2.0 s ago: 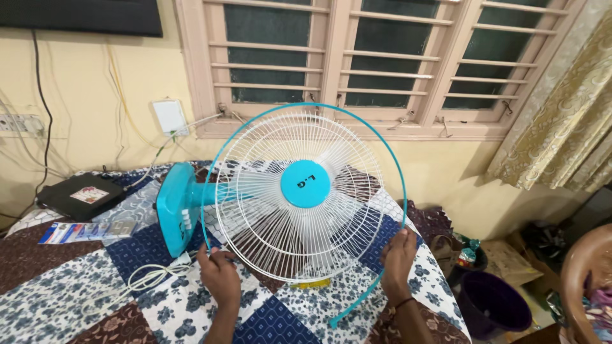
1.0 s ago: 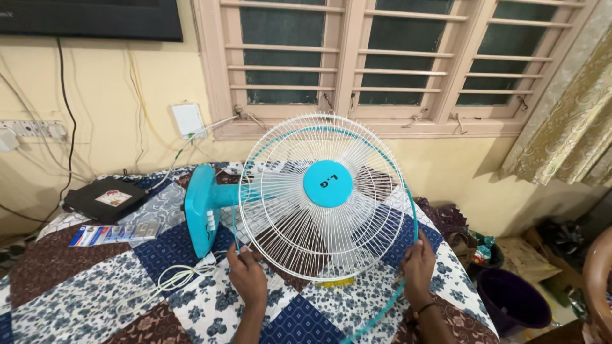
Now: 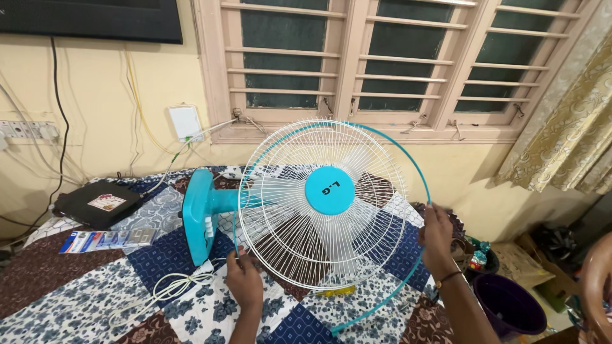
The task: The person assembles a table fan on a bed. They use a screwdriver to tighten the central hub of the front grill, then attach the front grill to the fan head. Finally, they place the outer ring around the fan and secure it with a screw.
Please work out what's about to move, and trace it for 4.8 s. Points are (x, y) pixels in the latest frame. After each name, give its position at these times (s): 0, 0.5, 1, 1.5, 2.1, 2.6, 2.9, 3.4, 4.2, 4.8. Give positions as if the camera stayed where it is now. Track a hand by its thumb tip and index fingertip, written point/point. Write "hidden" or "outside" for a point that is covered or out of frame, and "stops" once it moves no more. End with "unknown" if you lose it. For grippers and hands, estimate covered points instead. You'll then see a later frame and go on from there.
teal plastic fan rim ring: (339, 123) (334, 112) (330, 120) (331, 117) (332, 118) (332, 121) (328, 135) (329, 125) stops
left hand: (243, 251)/(245, 248) (238, 235)/(233, 227) (243, 231)/(239, 224) (242, 231)/(239, 223) (242, 230)/(241, 224) (242, 230)/(243, 223) (245, 231)/(240, 219) stops
right hand: (429, 209)/(424, 205) (428, 221)/(424, 215) (419, 223)/(417, 215) (421, 222)/(418, 215) (420, 221)/(417, 214) (420, 229)/(415, 224) (411, 243)/(414, 230) (416, 231)/(418, 218) (410, 230)/(410, 216) (412, 233)/(411, 220)

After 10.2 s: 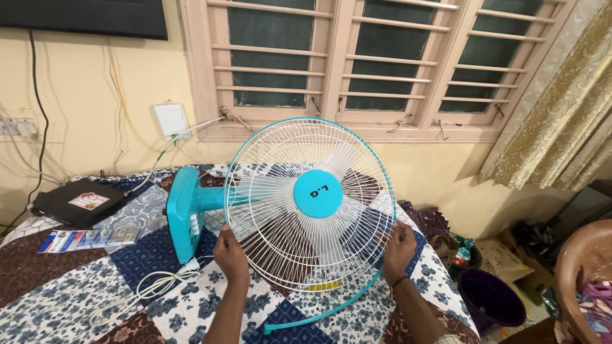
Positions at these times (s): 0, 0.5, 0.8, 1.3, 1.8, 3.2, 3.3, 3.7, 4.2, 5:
teal plastic fan rim ring: (318, 118) (319, 120) (318, 119) (319, 121) (320, 121) (317, 120) (315, 138) (316, 123) stops
left hand: (226, 226)/(240, 242) (226, 226)/(240, 240) (225, 226)/(239, 241) (226, 227)/(238, 244) (225, 226)/(225, 219) (246, 255)/(229, 230) (245, 256)/(229, 231) (242, 255)/(227, 229) (242, 252)/(227, 229) (244, 249)/(228, 228)
right hand: (396, 226)/(394, 223) (395, 222)/(394, 224) (395, 224)/(394, 225) (397, 225)/(394, 228) (396, 224)/(391, 230) (395, 224)/(389, 236) (394, 223)/(389, 236) (395, 223)/(391, 233) (396, 221)/(392, 227) (395, 221)/(391, 225)

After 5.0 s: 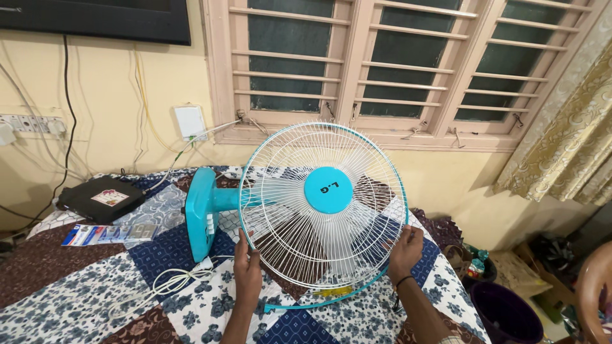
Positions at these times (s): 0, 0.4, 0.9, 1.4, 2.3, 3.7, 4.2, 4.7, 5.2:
right hand: (407, 226)/(403, 230) (408, 225)/(406, 230) (408, 228)/(403, 228) (407, 228)/(403, 230) (404, 225)/(404, 223) (401, 228)/(403, 216) (402, 229)/(403, 222) stops

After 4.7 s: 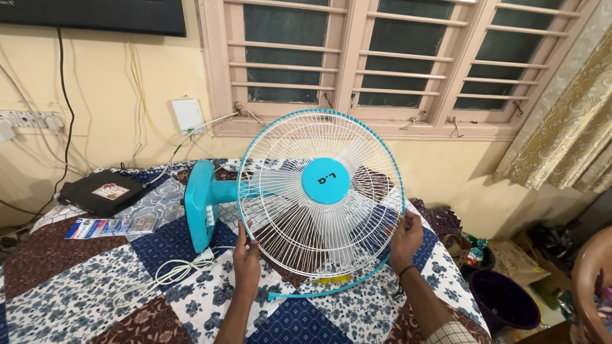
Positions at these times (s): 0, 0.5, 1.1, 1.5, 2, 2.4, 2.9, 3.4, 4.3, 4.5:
left hand: (256, 241)/(240, 220) (256, 241)/(242, 221) (256, 240)/(242, 221) (255, 242)/(241, 223) (255, 244)/(252, 235) stops
right hand: (402, 217)/(404, 211) (402, 220)/(403, 214) (402, 223)/(402, 215) (399, 221)/(400, 214) (400, 226)/(399, 218) (399, 225)/(396, 217) (399, 227)/(396, 218) (398, 227)/(392, 221) (399, 225)/(396, 216) (399, 225)/(398, 214)

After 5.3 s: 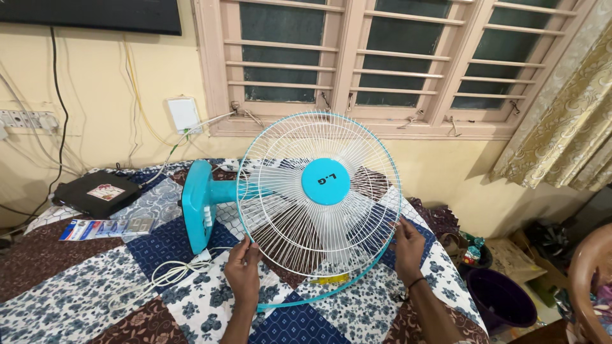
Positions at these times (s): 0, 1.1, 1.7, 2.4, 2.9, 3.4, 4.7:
teal table fan with white wire grill: (325, 182) (326, 182) (325, 183) (326, 183) (328, 183) (328, 184) (324, 166)
left hand: (255, 246)/(251, 235) (260, 252)/(254, 241) (288, 315)/(249, 243) (267, 272)/(251, 246) (262, 264)/(251, 244) (264, 259)/(252, 246) (258, 243)/(252, 236)
right hand: (398, 225)/(395, 217) (395, 233)/(393, 222) (395, 234)/(396, 222) (396, 236)/(397, 223) (395, 241)/(397, 227) (391, 245)/(399, 226) (381, 236)/(368, 247)

